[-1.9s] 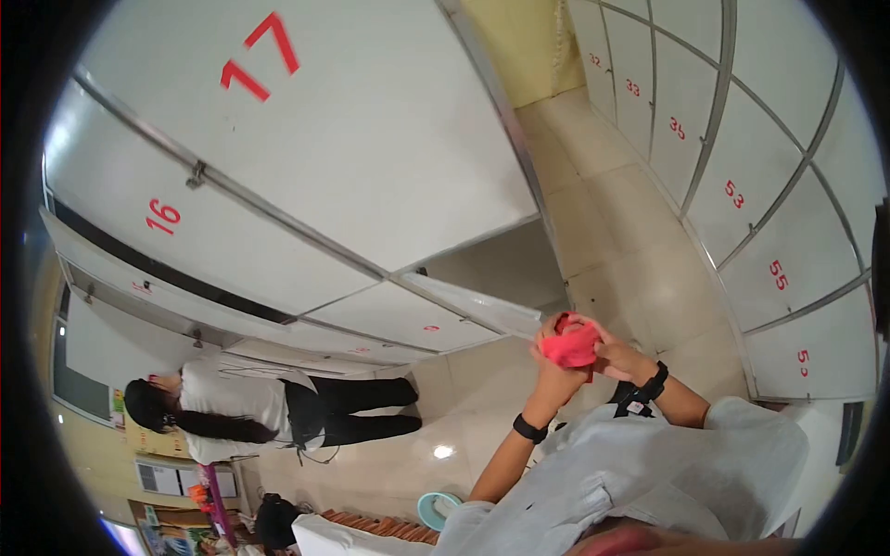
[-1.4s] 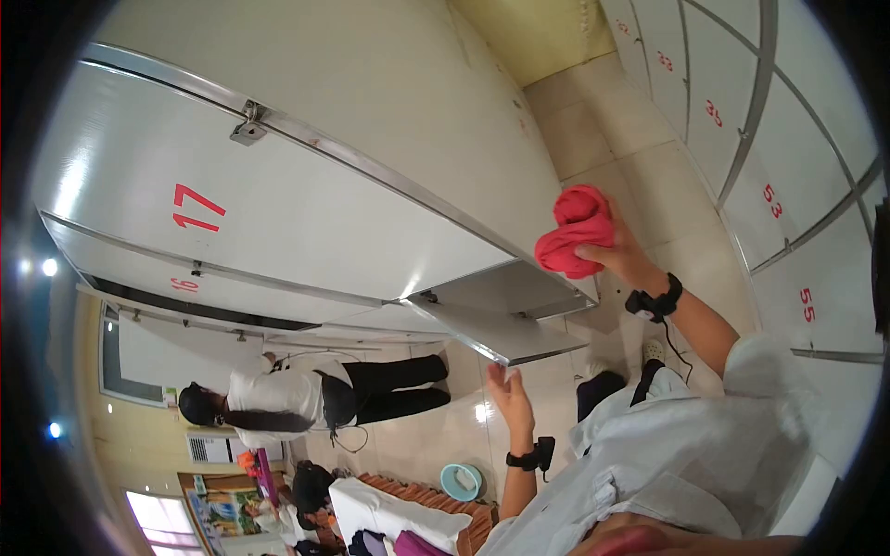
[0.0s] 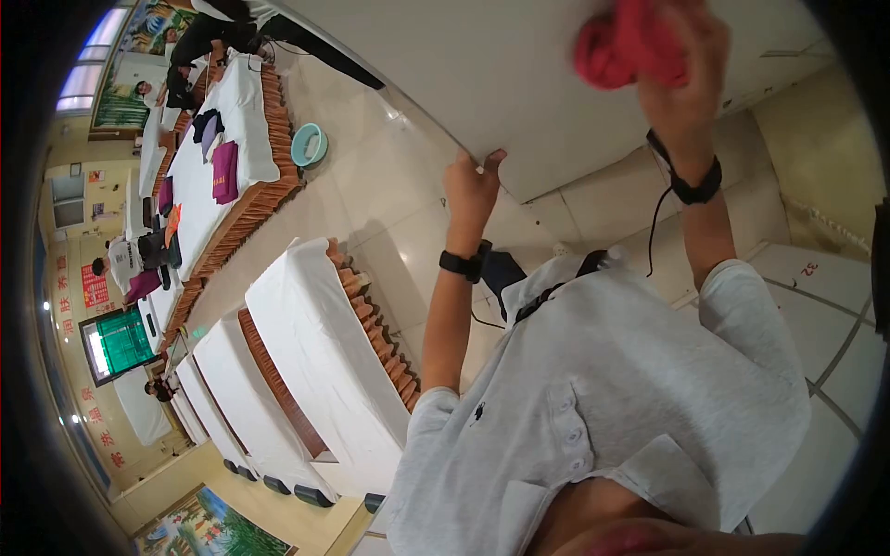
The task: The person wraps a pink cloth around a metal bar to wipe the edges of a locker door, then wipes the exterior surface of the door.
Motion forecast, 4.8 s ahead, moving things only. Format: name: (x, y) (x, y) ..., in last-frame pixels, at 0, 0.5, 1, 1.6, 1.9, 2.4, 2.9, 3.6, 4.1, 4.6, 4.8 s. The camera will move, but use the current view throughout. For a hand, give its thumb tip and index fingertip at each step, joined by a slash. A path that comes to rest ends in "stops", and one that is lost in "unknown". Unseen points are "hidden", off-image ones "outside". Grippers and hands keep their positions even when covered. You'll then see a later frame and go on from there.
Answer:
pink cloth: (626, 47) (610, 66) (612, 114) (662, 90) (589, 109) (586, 108) (554, 123) (700, 67) (672, 60) (689, 42) (614, 75)
left hand: (503, 153)/(483, 145) (500, 154)/(487, 150) (440, 192)/(409, 159) (435, 311)/(322, 315) (539, 343)/(442, 361) (502, 148)/(447, 103) (504, 146)/(474, 113) (506, 148)/(480, 116) (497, 145)/(482, 126) (487, 145)/(478, 136) (496, 147)/(476, 130)
right hand: (620, 51)/(625, 14) (600, 67)/(611, 30) (618, 89)/(637, 57) (653, 79)/(689, 56) (591, 102)/(620, 66) (600, 110)/(605, 81) (564, 121)/(565, 93) (670, 53)/(700, 46) (651, 69)/(668, 40) (657, 50)/(707, 31) (599, 87)/(630, 46)

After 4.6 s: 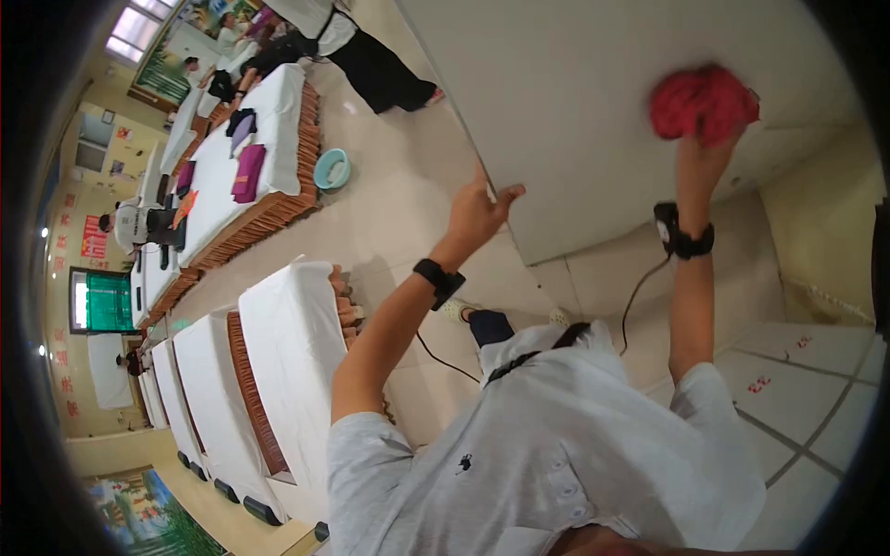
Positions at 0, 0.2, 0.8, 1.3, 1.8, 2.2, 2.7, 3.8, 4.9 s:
pink cloth: (702, 104) (635, 133) (683, 118) (703, 124) (731, 135) (719, 136) (731, 127) (724, 125) (730, 118)
right hand: (674, 112)/(718, 95) (621, 144)/(651, 107) (658, 138)/(676, 102) (686, 143)/(708, 112) (706, 147)/(727, 129) (696, 149)/(720, 131) (700, 144)/(728, 128) (708, 146)/(724, 123) (707, 132)/(721, 120)

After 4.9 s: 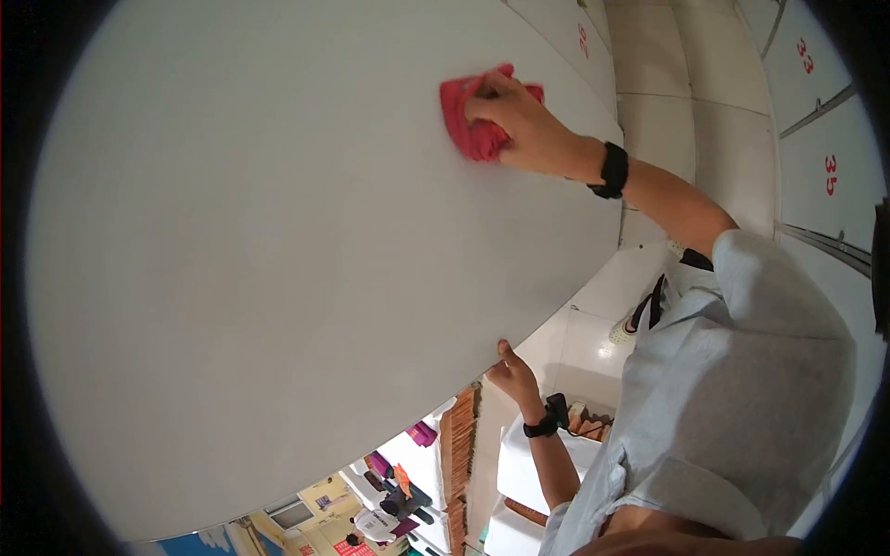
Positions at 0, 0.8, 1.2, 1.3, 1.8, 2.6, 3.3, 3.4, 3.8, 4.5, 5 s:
pink cloth: (480, 114) (504, 120) (509, 123) (494, 120) (464, 70) (515, 106) (516, 102) (495, 93) (497, 86) (451, 170) (480, 169)
right hand: (496, 152)/(480, 138) (508, 171)/(488, 160) (517, 147)/(489, 131) (498, 126)/(476, 107) (479, 125)/(453, 107) (524, 125)/(499, 114) (521, 119)/(499, 107) (512, 113)/(486, 98) (508, 115)/(479, 99) (471, 202)/(456, 203) (492, 216)/(483, 221)

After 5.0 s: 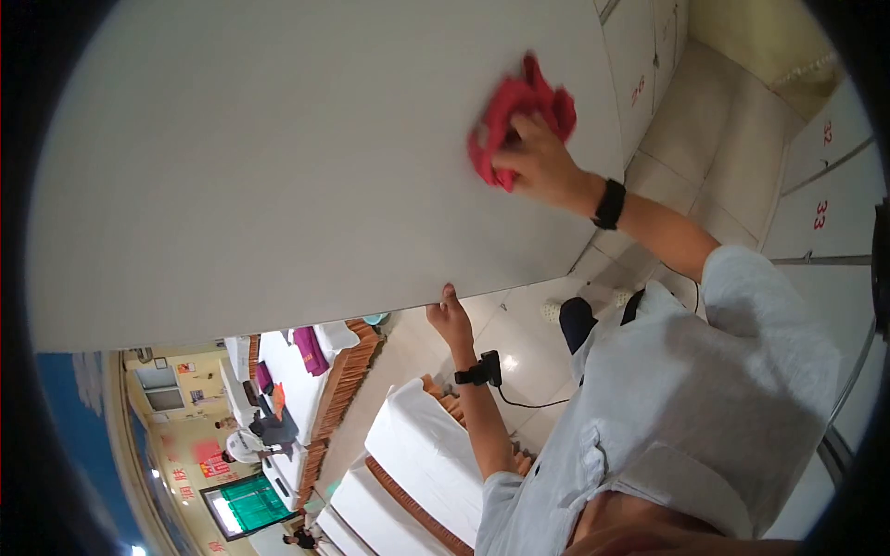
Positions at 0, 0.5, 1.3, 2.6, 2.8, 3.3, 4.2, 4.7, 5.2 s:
pink cloth: (516, 122) (493, 106) (467, 45) (475, 142) (457, 81) (489, 181) (543, 64) outside (543, 28)
left hand: (448, 283)/(444, 278) (449, 283)/(446, 280) (454, 284)/(454, 285) (455, 284)/(456, 285) (454, 284)/(455, 284) (450, 287)/(454, 286) (441, 298)/(442, 297) (444, 291)/(445, 292) (446, 293)/(443, 288)
right hand: (503, 165)/(496, 163) (500, 130)/(485, 126) (480, 101)/(463, 93) (454, 109)/(470, 93) (431, 76)/(454, 61) (467, 161)/(490, 150) (529, 50)/(527, 32) outside (529, 2)/outside

